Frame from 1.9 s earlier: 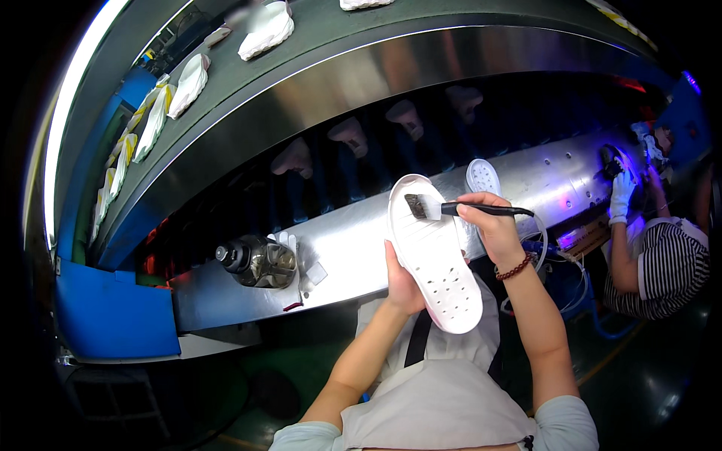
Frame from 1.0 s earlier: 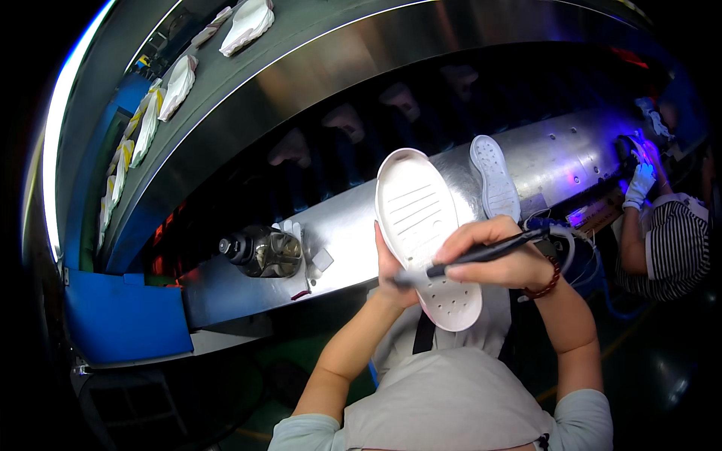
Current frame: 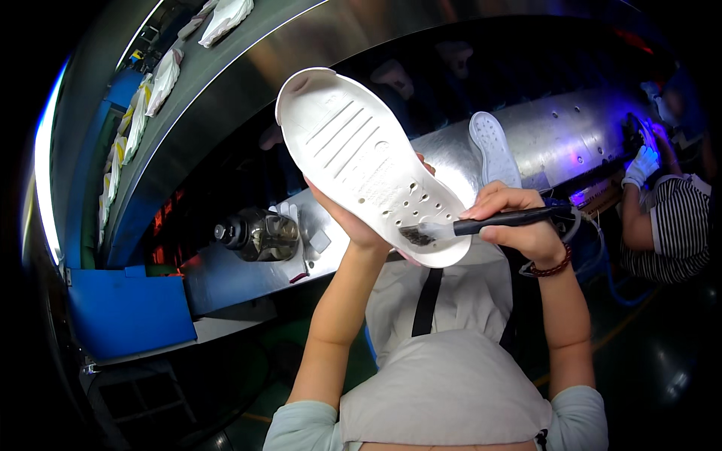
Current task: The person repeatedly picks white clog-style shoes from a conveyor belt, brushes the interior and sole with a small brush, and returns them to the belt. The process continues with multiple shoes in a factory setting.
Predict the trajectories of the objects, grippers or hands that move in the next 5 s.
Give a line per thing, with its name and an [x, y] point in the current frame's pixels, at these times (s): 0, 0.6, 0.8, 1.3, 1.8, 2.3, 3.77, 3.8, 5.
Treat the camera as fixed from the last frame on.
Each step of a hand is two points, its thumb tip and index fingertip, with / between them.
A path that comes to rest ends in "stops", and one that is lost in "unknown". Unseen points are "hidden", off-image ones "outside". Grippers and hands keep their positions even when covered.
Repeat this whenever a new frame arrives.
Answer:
white and pink shoe sole: [370, 169] [379, 145] [408, 139] [450, 207] [435, 239] [401, 211] [402, 156] [400, 155] [436, 236]
black-handled brush: [483, 224] [476, 263] [480, 240] [497, 240] [510, 271] [491, 235] [469, 250] [472, 256] [518, 257]
left hand: [307, 178]/[385, 131] [335, 189]/[414, 147] [358, 176]/[424, 154] [408, 206]/[445, 204] [396, 222]/[420, 229] [343, 187]/[398, 162] [348, 196]/[399, 163] [351, 193]/[397, 163] [407, 208]/[420, 229]
right hand: [487, 239]/[481, 224] [479, 269]/[470, 250] [472, 257]/[462, 244] [498, 257]/[484, 243] [501, 286]/[491, 278] [485, 244]/[479, 226] [469, 262]/[464, 242] [465, 272]/[459, 253] [501, 267]/[491, 261]

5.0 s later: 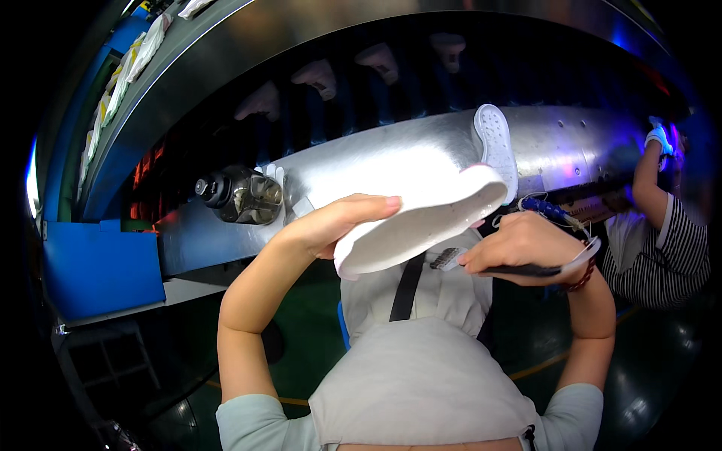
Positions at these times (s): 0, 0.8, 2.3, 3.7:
white and pink shoe sole: [421, 223] [405, 203] outside outside
black-handled brush: [502, 267] [515, 217] [536, 194] [517, 192]
left hand: [399, 199]/[407, 219] [358, 190]/[377, 201] [509, 89]/[515, 78] [392, 198]/[377, 178]
right hand: [483, 273]/[475, 265] [506, 230]/[500, 218] [550, 205]/[550, 201] [529, 197]/[528, 191]

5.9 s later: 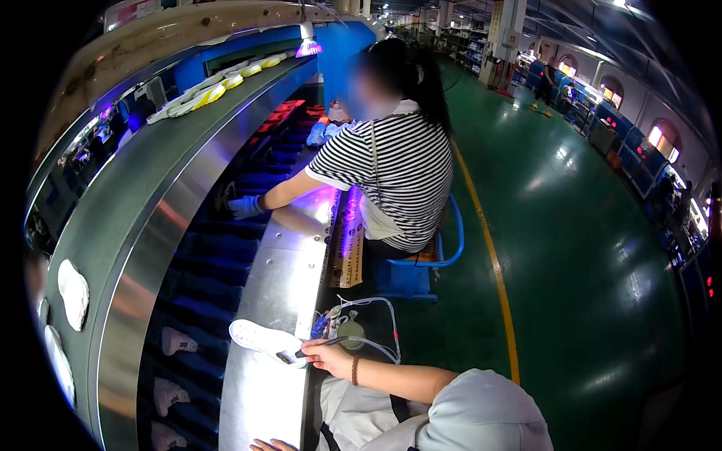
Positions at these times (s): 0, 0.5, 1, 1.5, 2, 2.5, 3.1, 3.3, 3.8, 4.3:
black-handled brush: [302, 353] [305, 354] [310, 352] [308, 350] [312, 345] [313, 340] [310, 339] [312, 334] [312, 336] [308, 331]
right hand: [302, 349]/[301, 346] [305, 351]/[303, 348] [312, 350]/[311, 345] [314, 345]/[313, 341] [316, 339]/[315, 336] [314, 333]/[314, 331] [315, 333]/[314, 333] [328, 334]/[328, 336] [328, 337]/[327, 334] [322, 331]/[320, 329]

